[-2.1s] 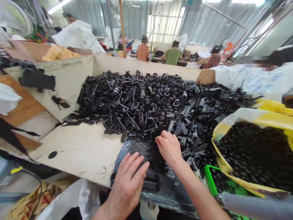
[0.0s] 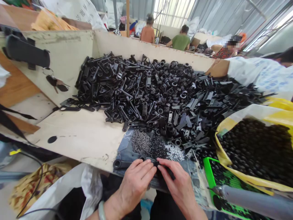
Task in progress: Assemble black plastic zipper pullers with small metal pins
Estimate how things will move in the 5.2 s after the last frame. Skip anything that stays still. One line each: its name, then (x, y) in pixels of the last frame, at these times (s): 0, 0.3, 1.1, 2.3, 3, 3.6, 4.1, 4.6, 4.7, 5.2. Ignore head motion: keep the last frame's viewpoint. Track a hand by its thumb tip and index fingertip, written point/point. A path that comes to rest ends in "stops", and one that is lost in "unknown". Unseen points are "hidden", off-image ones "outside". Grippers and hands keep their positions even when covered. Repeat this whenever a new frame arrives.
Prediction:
black plastic ring-ended puller: (157, 170) (159, 171) (157, 173) (157, 178) (158, 175) (156, 174) (157, 174) (157, 175) (158, 176) (150, 173)
black plastic ring-ended puller: (124, 164) (124, 164) (124, 164) (124, 164) (124, 164) (124, 164) (124, 164) (124, 164) (124, 164) (132, 166)
left hand: (150, 172)/(158, 169) (150, 172)/(158, 169) (151, 172)/(158, 169) (157, 185)/(155, 162) (153, 180)/(158, 176) (152, 175)/(157, 173) (151, 175)/(156, 174) (151, 175)/(157, 174) (151, 175)/(157, 176) (128, 165)/(135, 158)
right hand: (163, 167)/(159, 163) (166, 165)/(161, 162) (163, 166)/(161, 168) (170, 186)/(165, 180) (174, 181)/(170, 177) (163, 179)/(158, 172) (163, 177)/(158, 179) (165, 180)/(159, 172) (166, 181)/(162, 174) (148, 133)/(145, 132)

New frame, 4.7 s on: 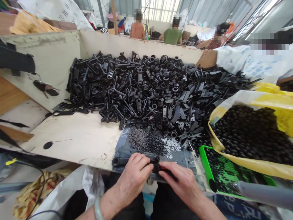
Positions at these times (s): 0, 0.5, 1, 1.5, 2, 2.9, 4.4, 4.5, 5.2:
gray electric screwdriver: (269, 197) hidden hidden hidden hidden outside (231, 173) (222, 169) (205, 167)
black plastic ring-ended puller: (155, 167) (148, 166) (148, 166) (148, 166) (148, 166) (148, 166) (154, 166) stops
black plastic ring-ended puller: (119, 162) (131, 161) (131, 161) (130, 161) (130, 162) hidden (124, 159) stops
left hand: (149, 168)/(154, 168) (125, 161)/(131, 154) (125, 162)/(131, 156) (126, 163)/(130, 158) (125, 163)/(130, 158) (140, 169)/(142, 153) (159, 169)/(163, 163) (158, 168)/(162, 164) (158, 168)/(163, 170)
right hand: (163, 171)/(158, 166) (143, 129)/(140, 127) (137, 131)/(135, 131) (134, 159)/(129, 161) (134, 162)/(130, 165) (266, 206)/(257, 181) (199, 159)/(201, 161) (187, 158)/(191, 160) (175, 159)/(180, 159)

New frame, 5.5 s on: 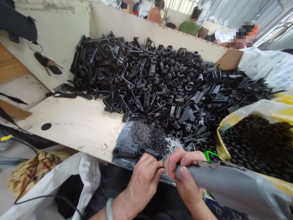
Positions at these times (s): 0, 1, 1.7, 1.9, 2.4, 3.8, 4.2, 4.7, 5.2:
gray electric screwdriver: (231, 185) (244, 181) (262, 185) (242, 177) (236, 175) hidden (247, 183) (239, 177) (249, 186)
black plastic ring-ended puller: (151, 153) (151, 153) (156, 156) hidden hidden hidden hidden hidden (148, 153)
black plastic ring-ended puller: (156, 165) (153, 163) hidden hidden hidden hidden hidden hidden (150, 164)
black plastic ring-ended puller: (125, 153) (125, 153) (125, 153) (125, 153) (125, 153) (125, 153) (125, 153) (125, 153) (118, 154)
left hand: (162, 167)/(164, 173) (163, 168)/(166, 164) (160, 160)/(164, 152) (161, 159)/(165, 152) (162, 158)/(165, 159) (161, 157)/(162, 164) (162, 158)/(164, 158) (160, 156)/(164, 151) (141, 163)/(146, 157)
right hand: (180, 165)/(185, 167) (203, 159)/(209, 164) (213, 162)/(216, 162) (196, 157)/(201, 156) (196, 159)/(198, 156) unknown

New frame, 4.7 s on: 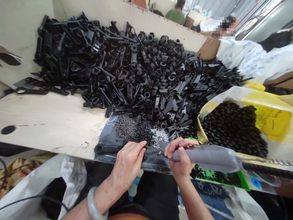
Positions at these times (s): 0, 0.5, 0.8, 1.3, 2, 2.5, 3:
gray electric screwdriver: (208, 158) (208, 164) (167, 154) (150, 148) (137, 144) (133, 145) (127, 147)
black plastic ring-ended puller: (108, 149) (99, 151) (112, 155) (114, 156) (117, 158) (117, 157) (115, 156)
left hand: (143, 148)/(148, 143) (121, 157)/(125, 150) (119, 155)/(119, 145) (116, 152)/(119, 149) (117, 151)/(118, 159) (116, 151)/(117, 158) (116, 151)/(116, 156)
right hand: (179, 146)/(184, 148) (177, 151)/(177, 149) (132, 144)/(139, 141) (121, 141)/(128, 140) (107, 146)/(115, 142) (103, 146)/(110, 144) (103, 143)/(114, 145)

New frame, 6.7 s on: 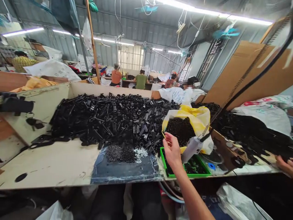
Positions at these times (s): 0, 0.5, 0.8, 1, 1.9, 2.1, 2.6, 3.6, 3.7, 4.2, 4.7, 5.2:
black plastic puller bunch: hidden hidden hidden hidden (85, 148) (86, 158) (88, 164) (64, 136) (62, 136) (76, 133) (102, 126) (57, 137)
black plastic puller piece: hidden hidden hidden hidden hidden hidden hidden hidden hidden (90, 116) (111, 125) (118, 124)
right hand: (164, 141)/(163, 135) (154, 155)/(157, 160) unknown

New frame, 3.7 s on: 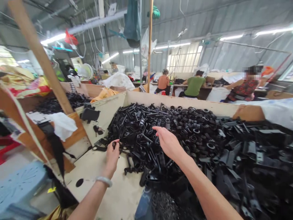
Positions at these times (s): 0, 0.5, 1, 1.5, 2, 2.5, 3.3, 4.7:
black plastic puller bunch: (114, 145) (126, 143) (153, 148) (110, 148) (128, 144) (137, 148) (126, 154) outside
black plastic puller piece: hidden (140, 129) (163, 149) (175, 154) (191, 170) (192, 154) (207, 219) outside
left hand: (119, 139)/(118, 139) (129, 140)/(126, 137) (152, 147)/(156, 142) (117, 146)/(120, 143) (129, 145)/(130, 138) (140, 143)/(139, 136) (130, 153)/(132, 145) outside
right hand: (160, 132)/(153, 129) (141, 141)/(139, 139) (162, 148)/(164, 149) (172, 153)/(170, 151) (188, 167)/(184, 164) (191, 155)/(190, 149) outside/(194, 210) outside

